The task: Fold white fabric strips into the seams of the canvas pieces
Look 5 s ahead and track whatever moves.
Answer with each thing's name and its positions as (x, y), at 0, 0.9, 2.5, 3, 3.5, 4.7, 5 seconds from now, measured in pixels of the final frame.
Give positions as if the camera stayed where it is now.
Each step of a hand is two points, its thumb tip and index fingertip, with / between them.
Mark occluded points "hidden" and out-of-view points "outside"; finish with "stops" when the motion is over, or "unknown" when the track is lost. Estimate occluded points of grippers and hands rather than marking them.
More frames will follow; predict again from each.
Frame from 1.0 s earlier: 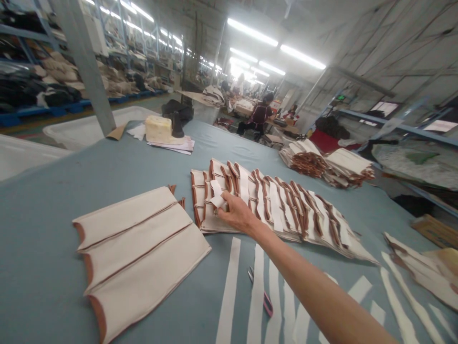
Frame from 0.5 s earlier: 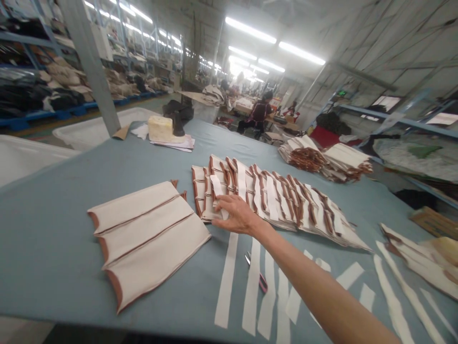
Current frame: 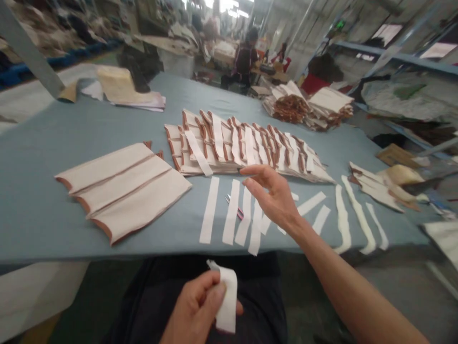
white fabric strip with curled end: (226, 298) (249, 287) outside outside (236, 333) (179, 222) (173, 218)
short white fabric strip: hidden hidden hidden (348, 289) (323, 320) hidden hidden
left hand: (231, 279)/(236, 296) (257, 282)/(256, 292) unknown
right hand: (245, 182)/(242, 176) (264, 299)/(261, 310) (374, 257)/(381, 257) (389, 275)/(398, 278) (317, 286)/(322, 300) unknown

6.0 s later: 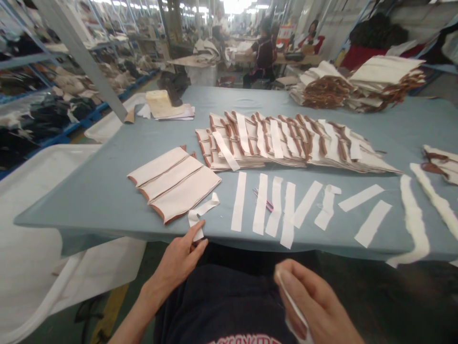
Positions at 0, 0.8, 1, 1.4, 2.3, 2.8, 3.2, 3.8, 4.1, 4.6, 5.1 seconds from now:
short white fabric strip: hidden (209, 239) (207, 238) (216, 259) (317, 293) (336, 333) (326, 330) (317, 306) (315, 307) (319, 307) (312, 296)
left hand: (203, 240)/(204, 224) (172, 253)/(182, 262) (166, 251)/(166, 251) (190, 224)/(197, 218) (270, 252)/(282, 252) (324, 305)/(340, 329) (332, 300)/(349, 343) (294, 265)/(323, 294) (285, 266)/(323, 292) (288, 269)/(324, 297) (307, 301)/(296, 296)

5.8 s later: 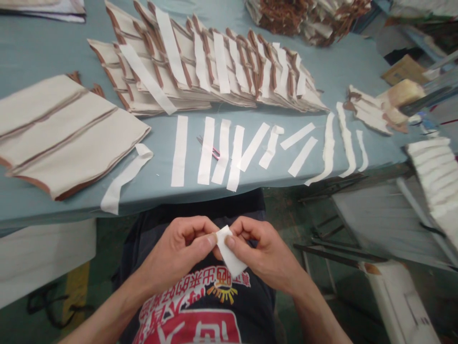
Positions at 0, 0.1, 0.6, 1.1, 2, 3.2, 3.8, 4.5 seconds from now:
short white fabric strip: (230, 250) (228, 250) (218, 225) (215, 221) (215, 224) (214, 240) (218, 248) (217, 249)
left hand: (221, 237)/(223, 253) (219, 238)/(220, 255) (213, 229)/(215, 245) (214, 226)/(215, 245) (207, 230)/(219, 235) (205, 245)/(212, 240) (208, 239)/(214, 248) (210, 239)/(208, 251)
right hand: (224, 239)/(232, 251) (223, 238)/(230, 250) (239, 219)/(237, 215) (215, 227)/(212, 221) (223, 222)/(213, 224) (216, 224)/(211, 235) (213, 236)/(212, 239) (210, 239)/(216, 248)

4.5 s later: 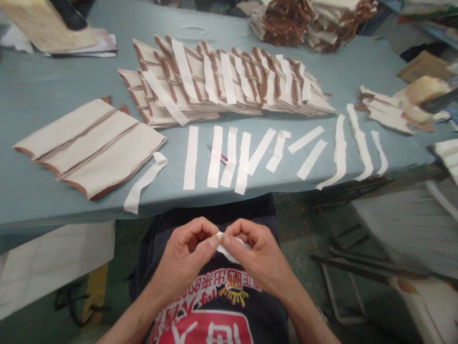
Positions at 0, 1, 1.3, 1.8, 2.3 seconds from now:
short white fabric strip: (225, 247) (222, 251) (223, 248) (222, 239) (226, 236)
left hand: (218, 236)/(217, 248) (203, 236)/(215, 238) (211, 233)/(217, 246) (213, 228)/(213, 241) (222, 227)/(216, 238)
right hand: (218, 236)/(225, 247) (216, 246)/(223, 255) (217, 242)/(222, 253) (221, 236)/(222, 246) (223, 235)/(224, 244)

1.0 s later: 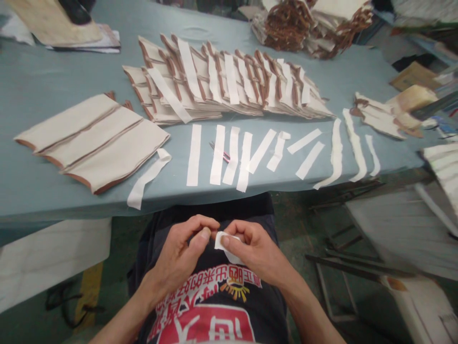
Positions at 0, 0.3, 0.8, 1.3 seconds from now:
short white fabric strip: (225, 245) (226, 242) (225, 233) (229, 230)
left hand: (208, 230)/(218, 233) (215, 227)/(220, 241) (217, 223)/(217, 235) (225, 221)/(219, 232)
right hand: (220, 239)/(226, 248) (220, 236)/(225, 247) (224, 231)/(225, 241) (226, 229)/(227, 239)

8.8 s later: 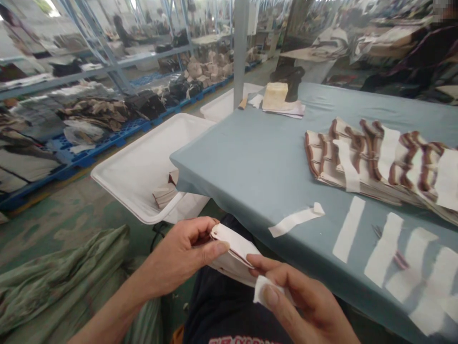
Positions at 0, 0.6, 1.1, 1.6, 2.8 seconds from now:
short white fabric strip: hidden (260, 267) (257, 274) (250, 284) (236, 283)
beige canvas piece with brown trim: (233, 253) (232, 248) (232, 249) (226, 250) (219, 254)
left hand: (229, 242)/(222, 249) (228, 237)/(230, 242) (220, 236)/(220, 242) (216, 241)/(216, 252) (209, 229)/(205, 249)

